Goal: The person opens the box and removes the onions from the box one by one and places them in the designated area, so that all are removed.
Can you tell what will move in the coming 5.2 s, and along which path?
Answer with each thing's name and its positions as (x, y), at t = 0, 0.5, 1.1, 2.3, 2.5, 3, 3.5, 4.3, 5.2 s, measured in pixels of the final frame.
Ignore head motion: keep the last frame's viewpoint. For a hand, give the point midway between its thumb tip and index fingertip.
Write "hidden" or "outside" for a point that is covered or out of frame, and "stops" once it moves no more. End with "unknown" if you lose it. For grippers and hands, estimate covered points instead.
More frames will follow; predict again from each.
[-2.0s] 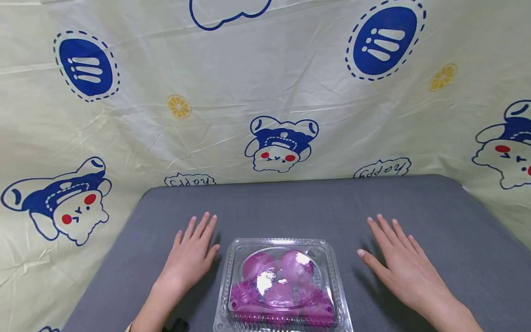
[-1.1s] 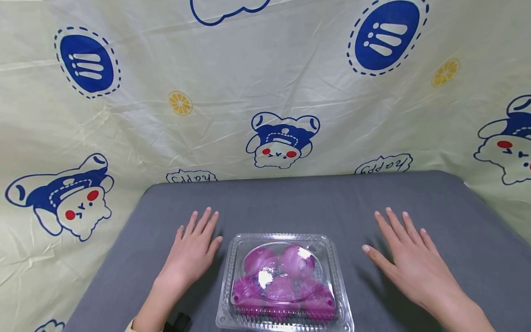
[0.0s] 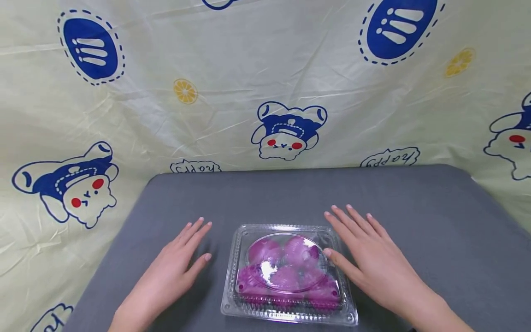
left hand: (223, 238) (228, 254) (237, 264) (237, 274) stops
right hand: (333, 232) (289, 258) (255, 293) (238, 306) (238, 308) (237, 312) (238, 309) (230, 300) (232, 303)

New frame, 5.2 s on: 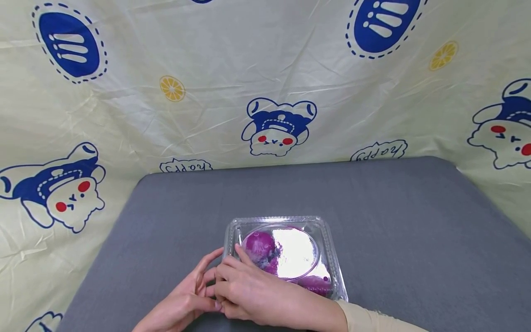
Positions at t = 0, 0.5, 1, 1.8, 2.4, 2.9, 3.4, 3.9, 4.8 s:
clear plastic box's hinged lid: (281, 255) (281, 256) (281, 255) (280, 255) (280, 254) (280, 255) (281, 255) (281, 252) (281, 238)
right hand: (226, 301) (227, 300) (226, 299) (229, 295) (264, 287) (296, 282) (314, 278) (319, 277) (331, 267)

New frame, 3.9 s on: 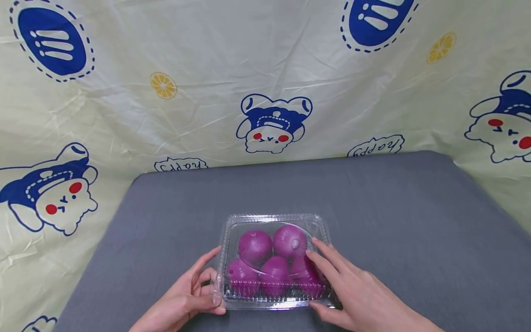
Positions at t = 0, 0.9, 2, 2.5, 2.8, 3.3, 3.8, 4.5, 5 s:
clear plastic box's hinged lid: (277, 252) (276, 238) (273, 195) (270, 185) (269, 182) (271, 180) (271, 186) (270, 195) (270, 194)
right hand: (315, 277) (326, 267) (339, 191) (334, 172) (329, 169) (325, 178) (324, 184) (320, 195) (322, 192)

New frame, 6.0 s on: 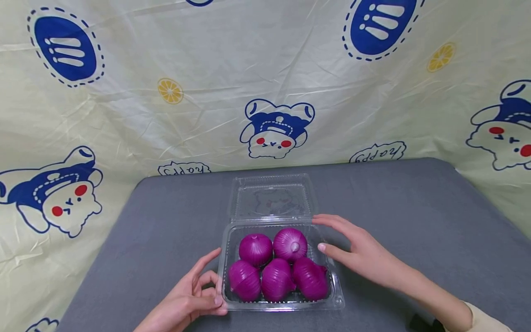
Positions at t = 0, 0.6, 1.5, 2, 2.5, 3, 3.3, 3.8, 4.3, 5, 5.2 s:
purple onion: (310, 279) (310, 279) (309, 278) (309, 275) (309, 263) (316, 249) (323, 243) (340, 234) (351, 224) (360, 223) (362, 225)
right hand: (323, 233) (313, 270) (310, 275) (312, 271) (313, 257) (320, 243) (327, 237) (343, 229) (354, 217) (363, 220) (364, 222)

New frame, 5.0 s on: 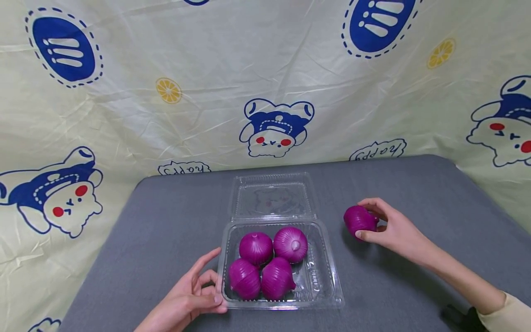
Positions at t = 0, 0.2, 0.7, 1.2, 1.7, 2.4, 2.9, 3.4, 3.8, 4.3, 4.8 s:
right hand: (363, 218) (364, 220) (360, 218) (363, 214) (365, 209) (348, 219) (320, 236) (304, 236) (298, 235) (296, 245) (297, 248)

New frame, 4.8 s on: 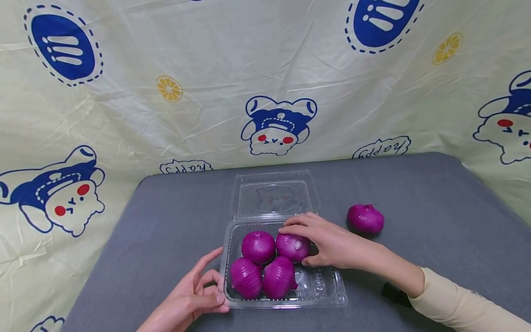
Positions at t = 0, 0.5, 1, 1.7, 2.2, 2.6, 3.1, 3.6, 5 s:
purple onion: (293, 244) (293, 244) (294, 239) (305, 238) (330, 240) (355, 235) (374, 227) (394, 220) (409, 221)
right hand: (300, 247) (300, 247) (301, 242) (313, 238) (337, 241) (360, 234) (378, 229) (397, 220) (413, 219)

